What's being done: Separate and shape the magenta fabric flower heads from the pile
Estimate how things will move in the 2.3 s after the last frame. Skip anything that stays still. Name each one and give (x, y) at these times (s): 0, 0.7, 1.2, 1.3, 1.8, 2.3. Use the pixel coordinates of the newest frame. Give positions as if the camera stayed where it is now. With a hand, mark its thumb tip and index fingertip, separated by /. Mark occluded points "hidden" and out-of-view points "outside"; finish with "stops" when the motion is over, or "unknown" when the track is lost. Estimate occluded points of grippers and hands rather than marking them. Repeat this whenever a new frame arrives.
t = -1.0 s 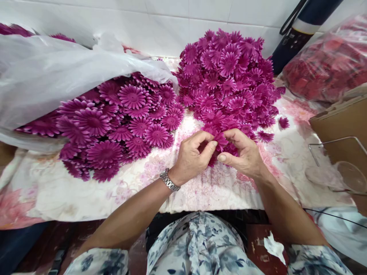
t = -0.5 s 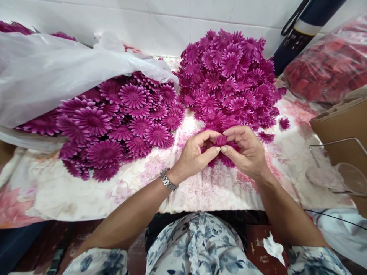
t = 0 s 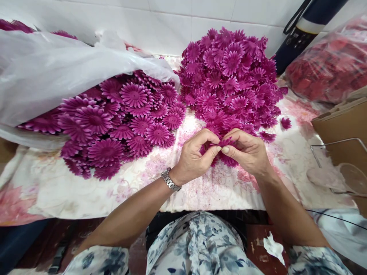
left hand: (219, 147)/(220, 148) (219, 146)/(220, 144) (222, 150)/(222, 139) (226, 152)/(225, 148) (209, 132)/(209, 135) (202, 162)/(214, 131)
right hand: (221, 149)/(222, 145) (222, 146)/(223, 146) (224, 144)/(231, 150) (223, 144)/(231, 150) (240, 129)/(240, 130) (235, 161)/(242, 120)

